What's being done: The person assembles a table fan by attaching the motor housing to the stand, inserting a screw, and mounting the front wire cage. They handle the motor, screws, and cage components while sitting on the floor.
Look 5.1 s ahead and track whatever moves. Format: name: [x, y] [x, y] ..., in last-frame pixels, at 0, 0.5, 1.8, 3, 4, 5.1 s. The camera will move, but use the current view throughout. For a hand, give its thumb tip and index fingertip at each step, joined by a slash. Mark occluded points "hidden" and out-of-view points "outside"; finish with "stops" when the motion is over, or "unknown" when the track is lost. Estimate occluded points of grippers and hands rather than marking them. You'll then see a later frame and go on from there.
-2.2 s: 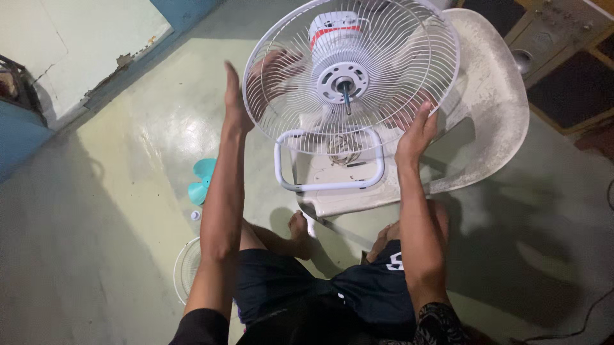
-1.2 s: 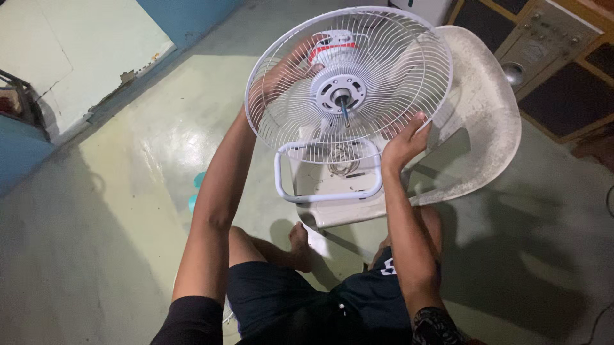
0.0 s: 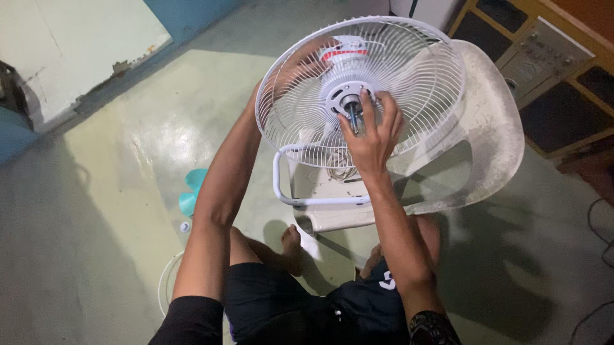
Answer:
white rear wire fan cage: [360, 91] [364, 96] [332, 107] stops
white plastic locking ring: hidden hidden [186, 236] [196, 234] [182, 228] [270, 219]
left hand: [329, 66]/[335, 44] [326, 72]/[335, 47] [208, 256]/[210, 253] [211, 236]/[208, 231] [193, 233]/[184, 225] [264, 219]/[272, 212]
right hand: [338, 120]/[363, 93] [342, 124]/[368, 94] [191, 226]/[196, 220] [195, 215]/[199, 215] [202, 220]/[202, 216] [280, 230]/[293, 205]

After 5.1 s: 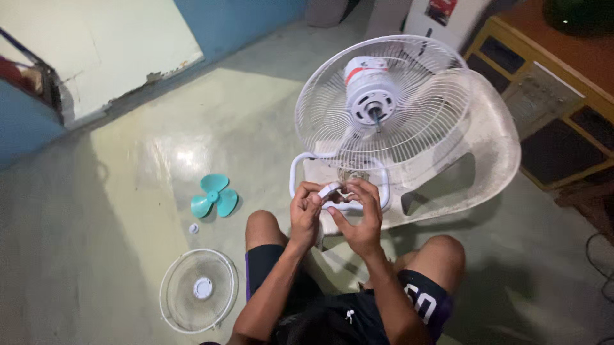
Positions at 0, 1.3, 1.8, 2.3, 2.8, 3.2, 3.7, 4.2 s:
white plastic locking ring: [331, 193] [391, 125] [385, 118] stops
left hand: [316, 199]/[320, 197] [263, 63]/[270, 56] [343, 59]/[349, 64] [370, 68]/[377, 60] stops
right hand: [332, 210]/[349, 186] [374, 138]/[400, 115] [370, 132]/[394, 109] [373, 130]/[391, 107] [370, 130]/[392, 109] [377, 133]/[384, 109] stops

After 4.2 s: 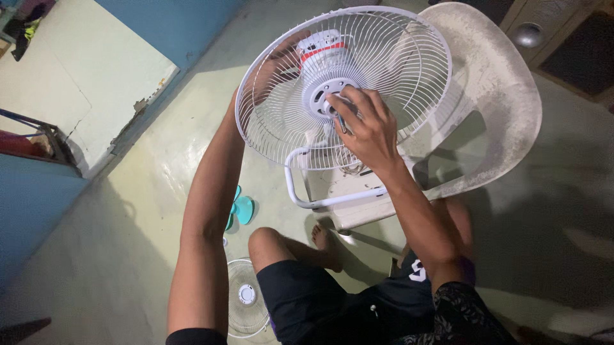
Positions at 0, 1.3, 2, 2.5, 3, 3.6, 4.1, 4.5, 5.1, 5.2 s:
right hand: [337, 120]/[329, 97] [332, 120]/[337, 93] [324, 119]/[352, 93] [324, 118]/[350, 100] [324, 127]/[351, 116] [344, 121]/[355, 102] [346, 125]/[355, 101] [346, 123]/[353, 94] [344, 120]/[351, 108] [350, 120]/[356, 97]

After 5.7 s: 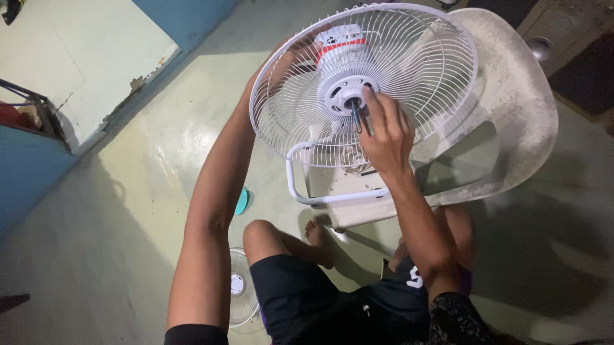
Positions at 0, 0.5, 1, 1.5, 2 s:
right hand: [357, 112]/[369, 91] [354, 115]/[365, 92] [344, 116]/[371, 107] [349, 119]/[367, 93] [348, 119]/[361, 93]

